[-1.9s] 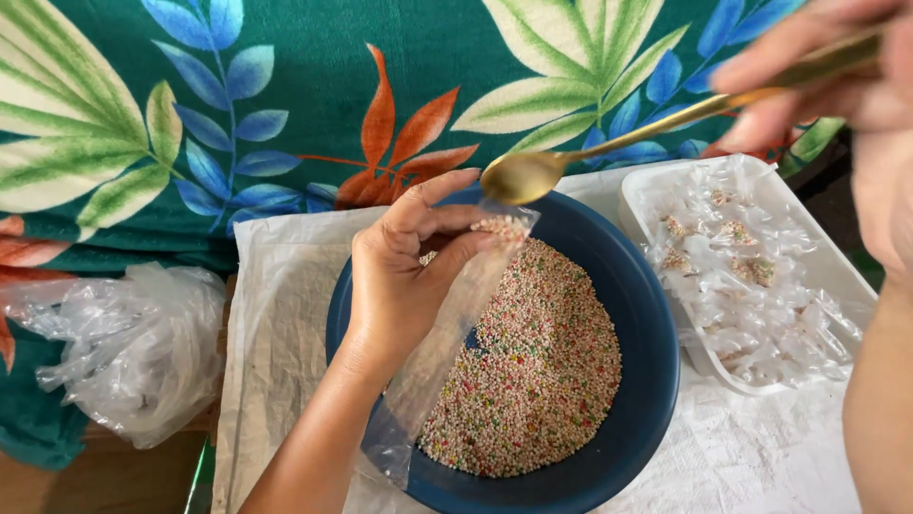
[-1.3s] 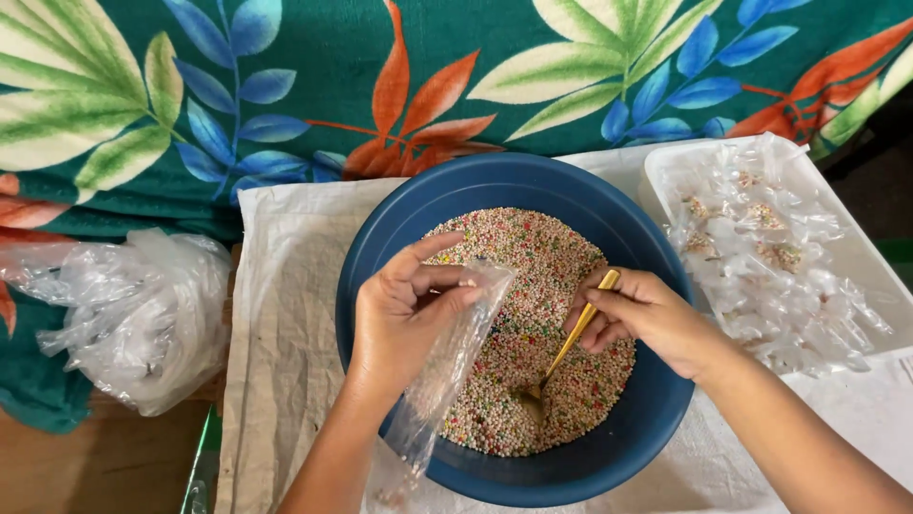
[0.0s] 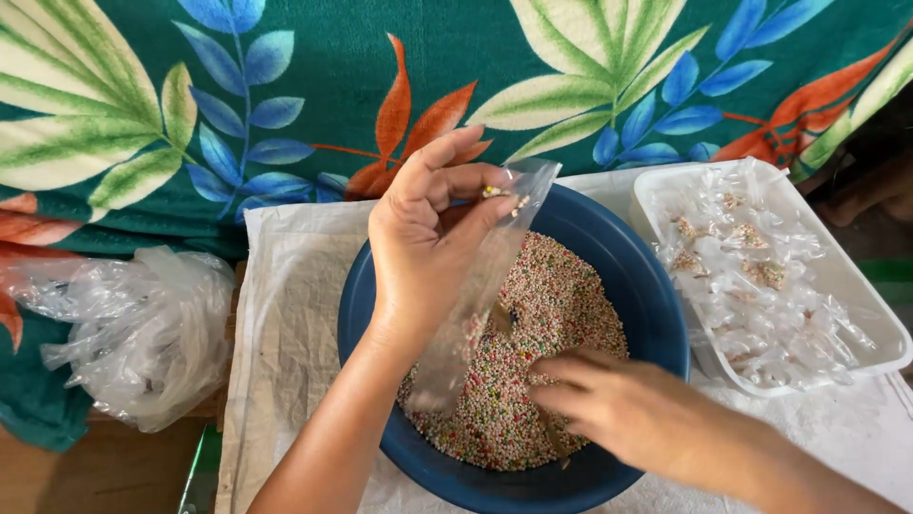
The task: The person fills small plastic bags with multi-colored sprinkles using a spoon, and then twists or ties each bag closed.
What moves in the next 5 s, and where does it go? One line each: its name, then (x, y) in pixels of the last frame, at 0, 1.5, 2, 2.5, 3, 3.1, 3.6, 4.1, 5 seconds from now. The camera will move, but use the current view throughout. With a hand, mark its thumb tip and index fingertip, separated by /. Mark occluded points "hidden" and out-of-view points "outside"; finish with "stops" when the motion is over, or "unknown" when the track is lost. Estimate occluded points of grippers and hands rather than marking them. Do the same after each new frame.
gold long-handled spoon: (522, 357) (482, 351) stops
small clear plastic bag: (478, 286) (544, 236) (542, 262) (493, 220) (525, 304) (519, 313) (565, 309) (543, 321) (472, 247)
left hand: (517, 203)/(481, 137) (510, 327)/(513, 363) (545, 364)/(540, 337) (486, 322)/(503, 349) (490, 353)/(494, 388) (481, 355)/(478, 395) (478, 337)/(485, 392) (491, 354)/(490, 356) (481, 257)/(479, 258)
right hand: (578, 427)/(535, 389) (596, 69)/(609, 75) (557, 162)/(553, 161) (531, 268)/(495, 237) (555, 223)/(558, 263) (581, 202)/(584, 253) (494, 318)/(456, 331) (671, 195)/(651, 281) (497, 262)/(511, 243)

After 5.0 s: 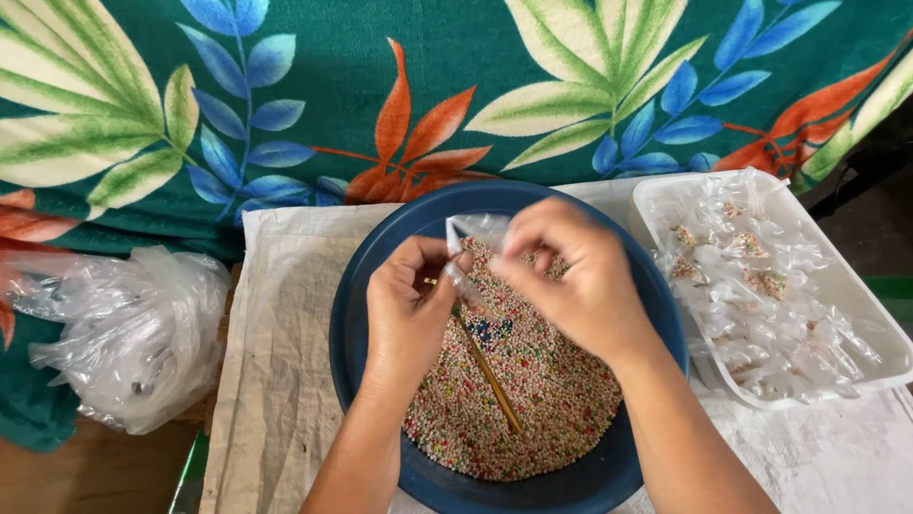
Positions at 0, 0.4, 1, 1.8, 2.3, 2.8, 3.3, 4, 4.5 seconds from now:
gold long-handled spoon: (476, 354) (476, 354) (476, 354) (476, 354) (483, 356) (497, 350) (547, 259) (530, 300) (570, 269)
small clear plastic bag: (468, 250) (484, 252) (511, 291) hidden hidden hidden hidden hidden hidden
small clear plastic bag: hidden hidden hidden hidden hidden hidden hidden (150, 192) (543, 238)
left hand: (477, 261)/(475, 261) (486, 268)/(484, 272) (488, 288)/(499, 310) (197, 298)/(192, 286) (97, 335)/(74, 350) (121, 366)/(116, 359) (116, 272)/(77, 254) (102, 145)/(104, 147) (485, 368)/(470, 313)
right hand: (492, 264)/(506, 246) (508, 264)/(509, 269) (522, 324)/(529, 337) (721, 229)/(728, 225) (551, 405)/(508, 401) (528, 400)/(489, 400) (576, 246)/(559, 245) (572, 270)/(547, 281) (519, 267)/(496, 277)

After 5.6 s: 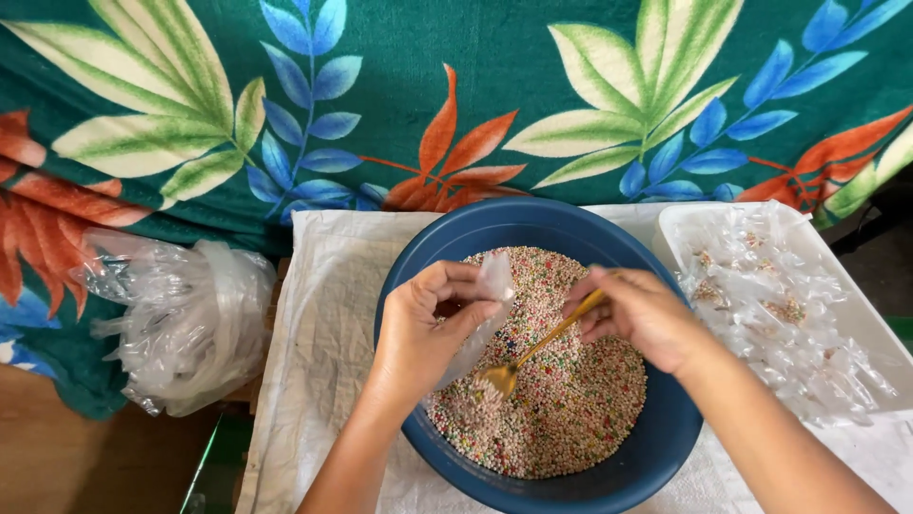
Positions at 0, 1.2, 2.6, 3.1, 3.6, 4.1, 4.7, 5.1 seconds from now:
gold long-handled spoon: (549, 338) (691, 204) (682, 218) (559, 360) (569, 391) stops
small clear plastic bag: (478, 317) (514, 314) (509, 320) (507, 324) (530, 329) (541, 338) (546, 289) (609, 290)
left hand: (502, 306)/(484, 281) (532, 301)/(524, 284) (524, 311)/(515, 291) (526, 309)/(517, 293) (544, 316)/(540, 302) (564, 291)/(577, 290) (556, 286)/(575, 308) (553, 357)/(553, 389)
right hand: (594, 267)/(570, 295) (858, 128)/(783, 162) (834, 161)/(776, 188) (585, 441)/(555, 425) (561, 296)/(564, 305) (576, 274)/(576, 276) (571, 241)/(566, 248) (725, 149)/(732, 166)

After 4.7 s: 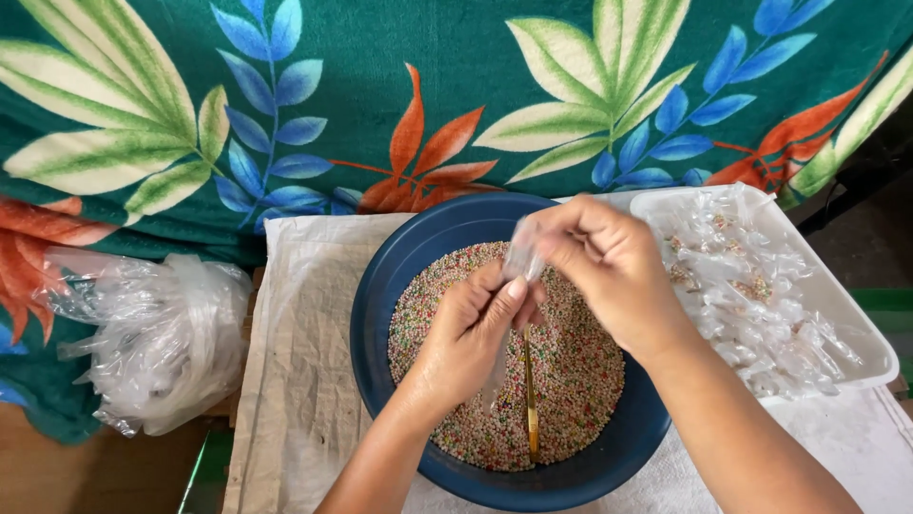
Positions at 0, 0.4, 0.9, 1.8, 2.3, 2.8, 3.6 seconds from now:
small clear plastic bag: (514, 286) (575, 283) (411, 299) (533, 361) (529, 340) (522, 314) (510, 353)
left hand: (523, 282)/(544, 303) (527, 352)/(528, 384) (481, 362)/(506, 365) (525, 324)/(529, 315) (535, 347)/(533, 344) (519, 343)/(518, 335) (502, 355)/(498, 361)
right hand: (535, 237)/(531, 244) (676, 138)/(684, 155) (491, 353)/(449, 324) (555, 400)/(526, 421) (584, 305)/(523, 325) (530, 342)/(532, 336) (531, 374)/(532, 379)

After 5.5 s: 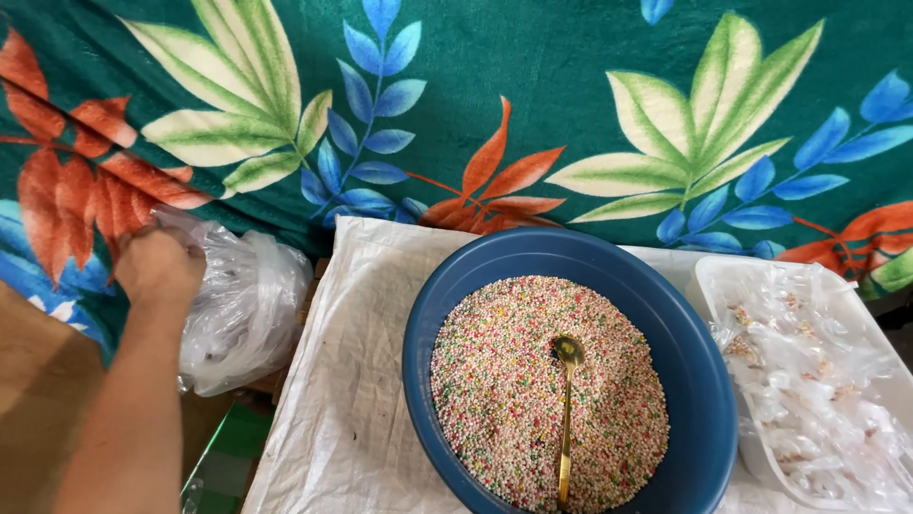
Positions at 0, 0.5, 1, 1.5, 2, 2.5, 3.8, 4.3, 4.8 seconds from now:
gold long-handled spoon: (566, 417) (566, 417) (566, 417) (566, 417) (566, 417) (566, 417) (649, 427) (761, 343) (763, 352)
small clear plastic bag: hidden hidden (335, 262) (422, 215) (528, 346) (528, 378) (535, 417) stops
bundle of empty plastic bags: (240, 307) (200, 296) (191, 307) (222, 305) (233, 308) stops
left hand: (193, 245)/(190, 240) (351, 174)/(342, 158) (356, 265)/(326, 243) (295, 290)/(288, 277) (464, 356)/(482, 365) (498, 310)/(491, 315) (546, 409)/(538, 386) (551, 403)/(543, 390) (555, 400)/(552, 384)

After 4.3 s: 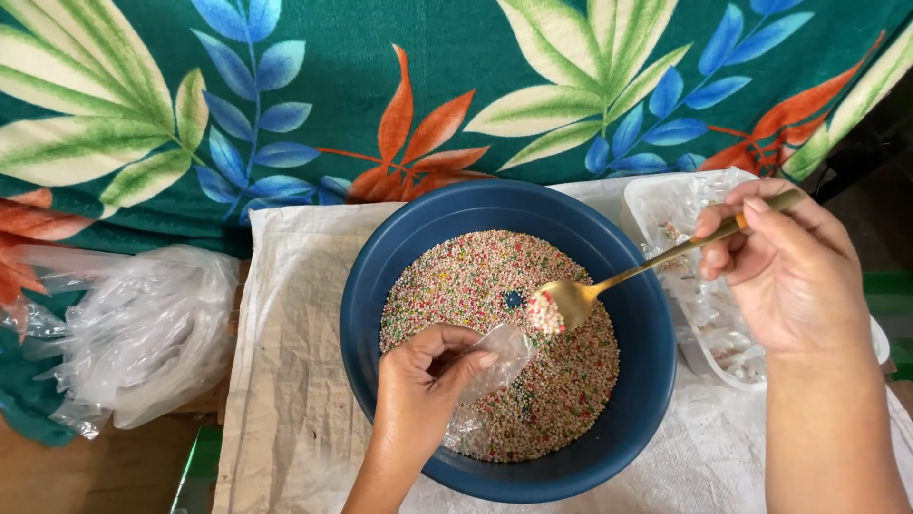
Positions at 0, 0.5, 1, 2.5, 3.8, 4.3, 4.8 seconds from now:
gold long-handled spoon: (656, 261) (627, 275) (552, 341) (589, 339) (637, 271) (542, 358) (524, 364)
small clear plastic bag: (485, 374) (480, 375) (470, 373) (471, 383) (477, 382) (473, 383) (492, 301)
left hand: (492, 358)/(482, 347) (495, 355)/(491, 339) (472, 355)/(469, 336) (476, 357)/(471, 336) (474, 357)/(469, 335) (472, 356)/(469, 338) (493, 319)/(494, 311)
right hand: (744, 210)/(729, 208) (735, 228)/(713, 222) (591, 297)/(577, 300) (645, 287)/(625, 287) (744, 241)/(727, 232) (569, 442)/(533, 413) (517, 230)/(524, 235)

